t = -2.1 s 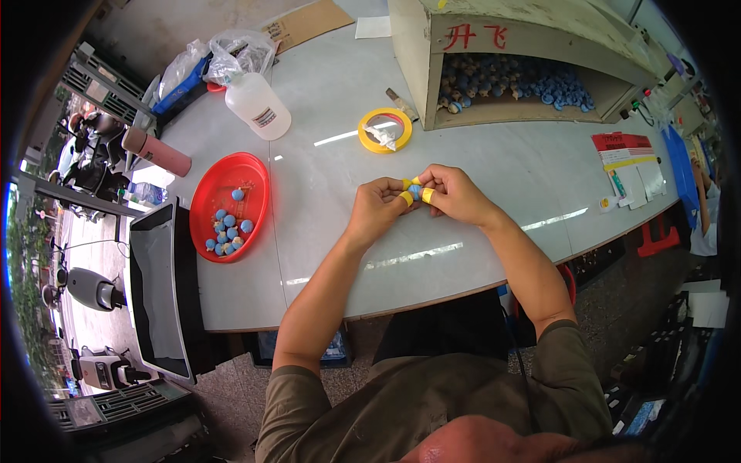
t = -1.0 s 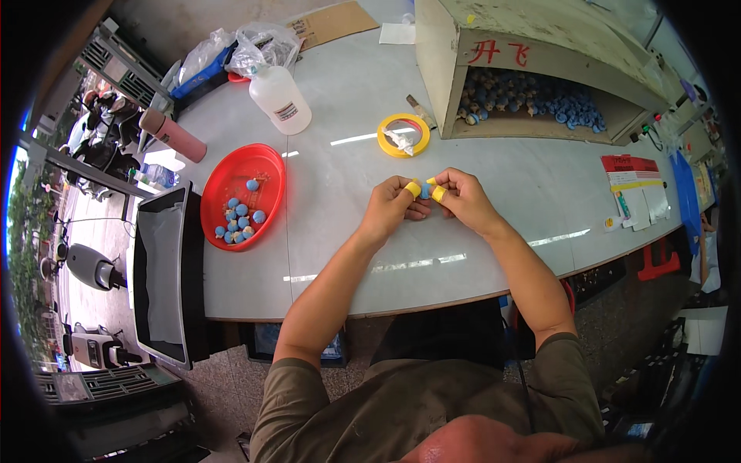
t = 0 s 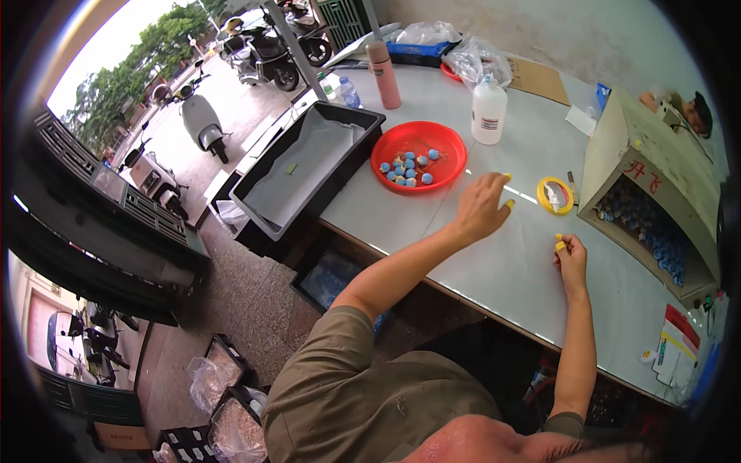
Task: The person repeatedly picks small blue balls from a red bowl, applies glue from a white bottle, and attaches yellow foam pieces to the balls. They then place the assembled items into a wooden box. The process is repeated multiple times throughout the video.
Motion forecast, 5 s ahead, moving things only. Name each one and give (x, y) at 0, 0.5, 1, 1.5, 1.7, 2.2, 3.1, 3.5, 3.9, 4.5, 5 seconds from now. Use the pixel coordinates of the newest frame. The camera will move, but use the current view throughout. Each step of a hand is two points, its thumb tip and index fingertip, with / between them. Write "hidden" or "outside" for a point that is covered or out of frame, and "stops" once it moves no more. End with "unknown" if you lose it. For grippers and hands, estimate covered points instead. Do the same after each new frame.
small white glue bottle: (648, 357) (648, 357) (648, 357) (648, 357) (648, 357) (648, 357) (580, 284) (569, 291) (565, 302) (564, 302) (558, 302)
blue ball-shaped toy: hidden hidden hidden (624, 232) (573, 252) (548, 249) (544, 268) (545, 275) stops
left hand: (511, 204)/(508, 177) (546, 255)/(550, 240) (543, 254)/(544, 244) (547, 252)/(548, 237) (559, 259)/(565, 238) (548, 254)/(550, 245) (545, 270)/(548, 263) (546, 276)/(549, 271) (542, 285)/(547, 278) (542, 287)/(547, 282) (545, 282)/(546, 278)
right hand: (558, 242)/(556, 239) (560, 245)/(558, 244) (627, 246)/(633, 236) (625, 230)/(627, 228) (584, 251)/(574, 246) (585, 282)/(594, 274) (573, 287)/(579, 280) (560, 290)/(572, 275) (557, 294)/(567, 286) (554, 295)/(564, 286) (549, 294)/(561, 288)

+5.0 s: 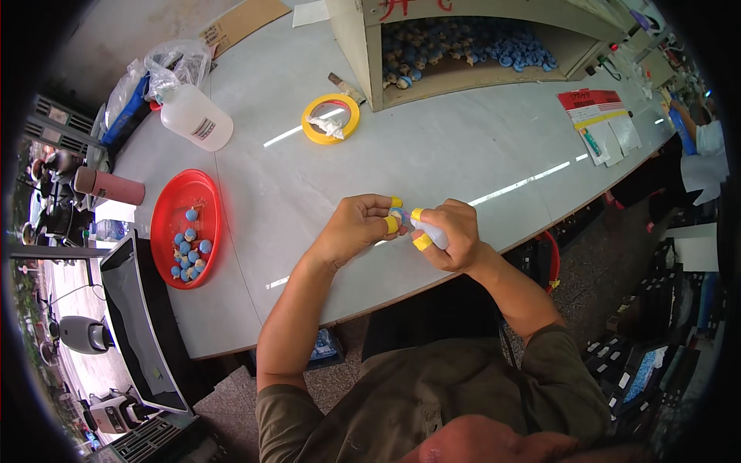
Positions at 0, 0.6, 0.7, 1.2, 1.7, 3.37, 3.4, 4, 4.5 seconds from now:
small white glue bottle: (432, 233) (430, 236) (433, 235) (431, 233) (433, 232) (586, 165) (588, 167) (583, 166) (576, 165)
blue ball-shaped toy: (396, 218) (396, 215) (397, 215) (398, 215) hidden (385, 197) (385, 198) (378, 196) (368, 182)
right hand: (414, 234)/(422, 218) (415, 239)/(421, 223) (416, 236)/(423, 220) (415, 234)/(422, 220) (416, 232)/(422, 219) (579, 163)/(592, 162) (580, 165)/(595, 164) (505, 67)/(501, 53) (462, 81)/(458, 72)

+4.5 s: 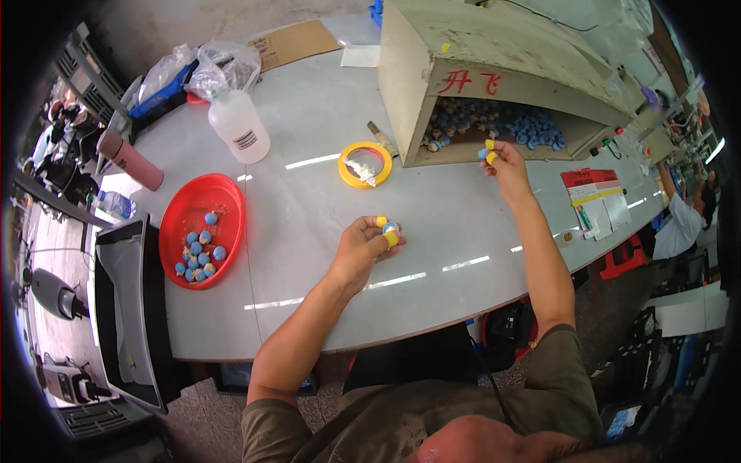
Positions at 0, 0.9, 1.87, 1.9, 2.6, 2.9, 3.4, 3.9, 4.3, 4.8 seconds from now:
blue ball-shaped toy: (391, 229) (383, 215) (391, 219) (392, 219) (396, 221) (396, 222) (390, 227) (390, 230) (393, 235) hidden
small blue cap piece: (483, 154) (395, 213) (396, 218) (397, 219) (400, 219) (400, 221) hidden hidden hidden hidden
left hand: (395, 234)/(388, 224) (385, 215)/(379, 211) (384, 219)/(386, 212) (385, 219)/(386, 213) (388, 222)/(388, 216) (390, 222)/(390, 217) (384, 218)/(390, 220) (384, 221)/(388, 221) (388, 225)/(391, 226) (393, 224)/(397, 226)
right hand: (487, 154)/(485, 145) (403, 218)/(396, 203) (407, 220)/(398, 207) (407, 220)/(398, 208) (409, 225)/(397, 205) (411, 226)/(397, 206) (393, 222)/(397, 222) (392, 216)/(401, 228) (398, 219)/(403, 234) (403, 220)/(407, 235)

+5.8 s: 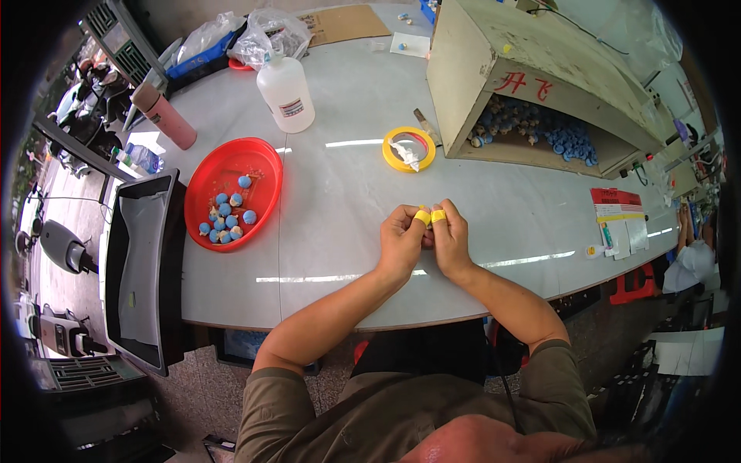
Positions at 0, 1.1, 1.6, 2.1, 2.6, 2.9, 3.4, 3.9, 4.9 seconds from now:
left hand: (425, 211)/(427, 215) (419, 204)/(419, 201) (415, 214)/(414, 209) stops
right hand: (436, 208)/(438, 223) (433, 204)/(427, 199) stops

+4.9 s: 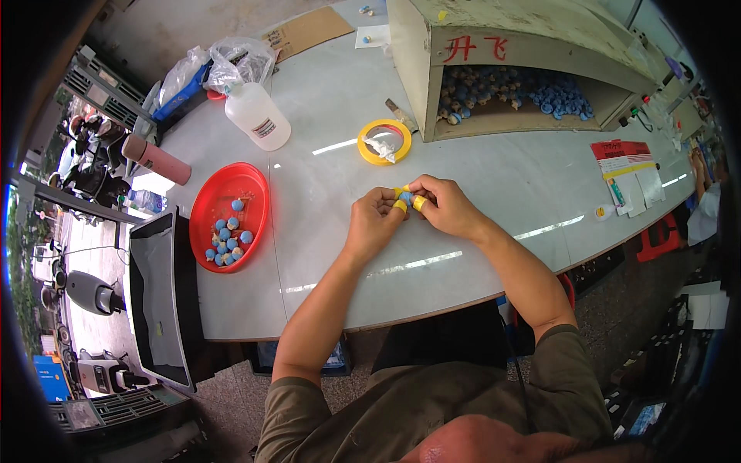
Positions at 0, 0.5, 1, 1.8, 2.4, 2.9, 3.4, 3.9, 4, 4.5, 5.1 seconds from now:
small white glue bottle: (603, 211) (603, 211) (603, 211) (603, 211) (603, 211) (603, 211) (603, 211) (603, 211) (603, 211) (598, 205) (469, 236)
blue ball-shaped toy: (405, 198) (405, 197) (405, 197) (405, 197) (392, 186) (239, 203) (244, 211) stops
small blue cap piece: (406, 197) (406, 197) (406, 197) (407, 197) (392, 185) hidden hidden hidden hidden hidden hidden
blue ball-shaped toy: hidden hidden hidden hidden hidden hidden hidden (415, 200) (411, 203) (428, 227) (429, 230)
left hand: (400, 203)/(399, 198) (400, 203)/(399, 198) (400, 202)/(399, 197) (396, 190)/(398, 191) (399, 192)/(388, 184) (256, 203)/(231, 193) (410, 202)/(402, 182) (412, 198)/(422, 193) (411, 201)/(414, 195) (433, 229)/(430, 220) (434, 235)/(434, 223)
right hand: (417, 200)/(410, 192) (419, 201)/(410, 191) (418, 200)/(410, 190) (413, 195)/(412, 199) (420, 183)/(419, 192) (486, 130)/(491, 121) (512, 107)/(526, 96) (428, 215)/(426, 184) (452, 217)/(462, 184) (591, 203)/(604, 201) (459, 242)/(465, 215)

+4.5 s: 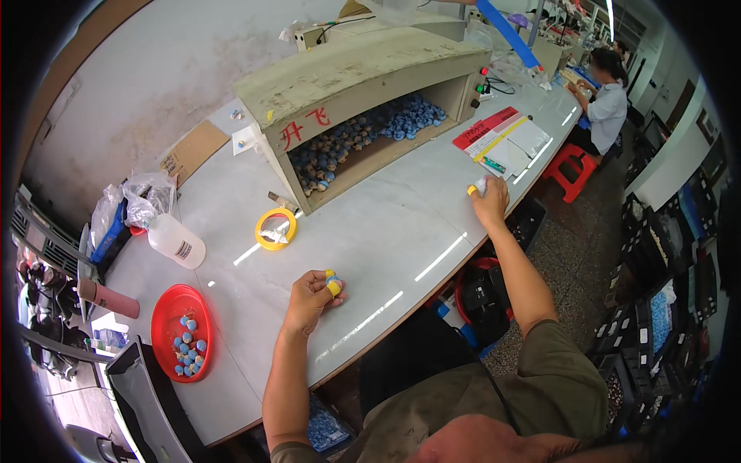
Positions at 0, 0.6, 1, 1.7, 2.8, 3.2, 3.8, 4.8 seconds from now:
small white glue bottle: (480, 186) (366, 273) (375, 282) (371, 286) (367, 295) (369, 294) (367, 293) (482, 188)
blue ball-shaped toy: (333, 282) (337, 284) (346, 290) (346, 293) (342, 290) (343, 292) (343, 292) (330, 278)
left hand: (337, 282)/(334, 276) (340, 287)/(339, 277) (349, 299)/(347, 288) (348, 301)/(349, 288) (344, 292)/(343, 286) (346, 294)/(345, 287) (346, 294)/(344, 288) (329, 280)/(329, 273)
right hand: (472, 188)/(484, 180) (360, 282)/(354, 259) (365, 289)/(364, 274) (364, 292)/(362, 278) (361, 301)/(359, 286) (360, 299)/(360, 285) (361, 298)/(360, 285) (473, 191)/(479, 189)

